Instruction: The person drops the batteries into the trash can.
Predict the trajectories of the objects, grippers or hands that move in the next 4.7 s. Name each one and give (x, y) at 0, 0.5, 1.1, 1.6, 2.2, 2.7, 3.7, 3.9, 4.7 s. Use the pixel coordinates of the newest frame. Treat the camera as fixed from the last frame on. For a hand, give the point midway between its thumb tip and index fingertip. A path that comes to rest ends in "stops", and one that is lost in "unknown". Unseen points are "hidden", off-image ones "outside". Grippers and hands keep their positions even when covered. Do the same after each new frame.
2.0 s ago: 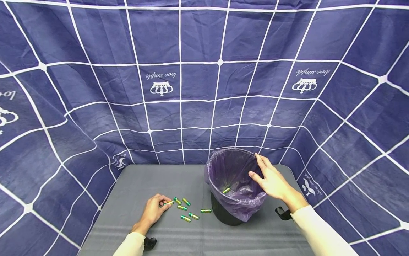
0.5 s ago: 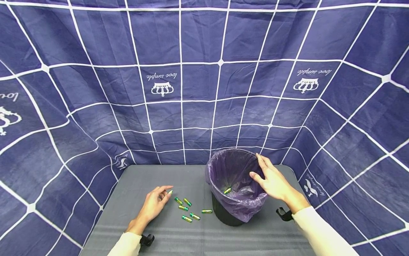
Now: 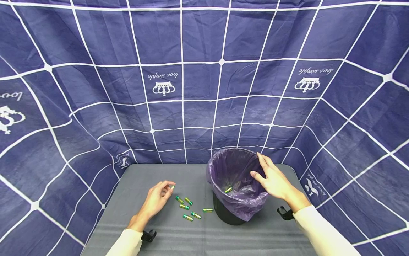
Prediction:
green and gold battery: (172, 188) (176, 183) (185, 173) (194, 164) (208, 154) (222, 148) (224, 182) (224, 188) (224, 188)
left hand: (171, 190) (176, 186) (185, 176) (195, 167) (210, 157) (223, 152) (227, 153) (222, 155) (196, 170)

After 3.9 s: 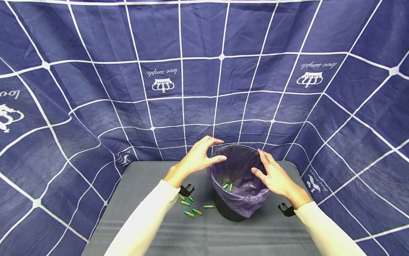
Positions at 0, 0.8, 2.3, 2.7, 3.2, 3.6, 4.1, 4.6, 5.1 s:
left hand: (222, 152) (196, 168) (189, 198) (189, 200) (189, 200) (189, 200) (189, 201) (189, 199) (190, 195)

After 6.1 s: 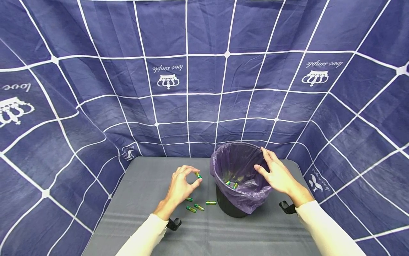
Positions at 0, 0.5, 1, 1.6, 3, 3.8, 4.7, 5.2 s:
green and gold battery: (199, 176) (201, 164) (208, 154) (221, 147) hidden hidden hidden hidden
left hand: (198, 178) (200, 166) (208, 155) (222, 148) (224, 150) (210, 155) (194, 168) (190, 178)

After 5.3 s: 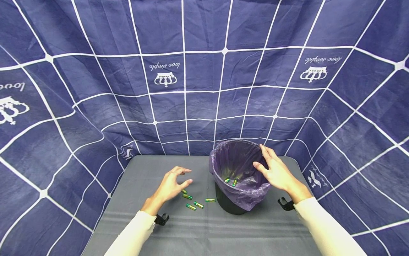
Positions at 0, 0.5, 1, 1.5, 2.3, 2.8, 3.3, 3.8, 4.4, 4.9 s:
green and gold battery: (187, 196) (187, 196) (187, 196) (187, 196) (187, 197) (187, 197) (186, 197) (186, 195) (188, 190) (190, 184)
left hand: (188, 178) (187, 187) (186, 194) (187, 199) (185, 202) (185, 202) (185, 201) (184, 199) (185, 194) (188, 187)

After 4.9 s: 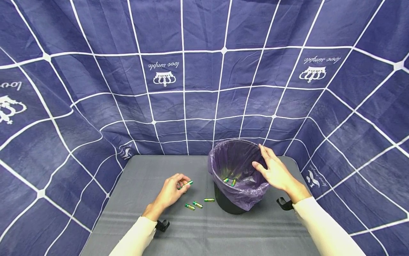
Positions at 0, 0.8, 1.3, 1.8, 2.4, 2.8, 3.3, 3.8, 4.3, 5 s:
green and gold battery: (189, 184) (194, 175) (195, 167) (198, 160) (203, 153) (209, 149) (220, 146) (226, 145) hidden hidden
left hand: (187, 187) (194, 176) (195, 169) (198, 162) (203, 155) (209, 152) (220, 149) (227, 148) (223, 149) (213, 153)

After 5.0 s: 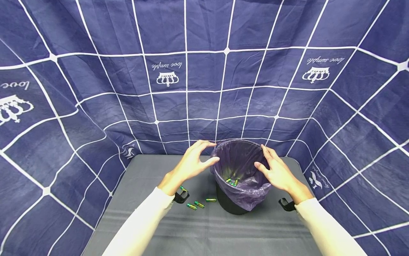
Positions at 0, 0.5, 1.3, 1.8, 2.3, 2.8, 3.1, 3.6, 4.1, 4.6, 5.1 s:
left hand: (215, 153) (204, 158) (190, 171) (185, 176) (183, 184) (183, 189) stops

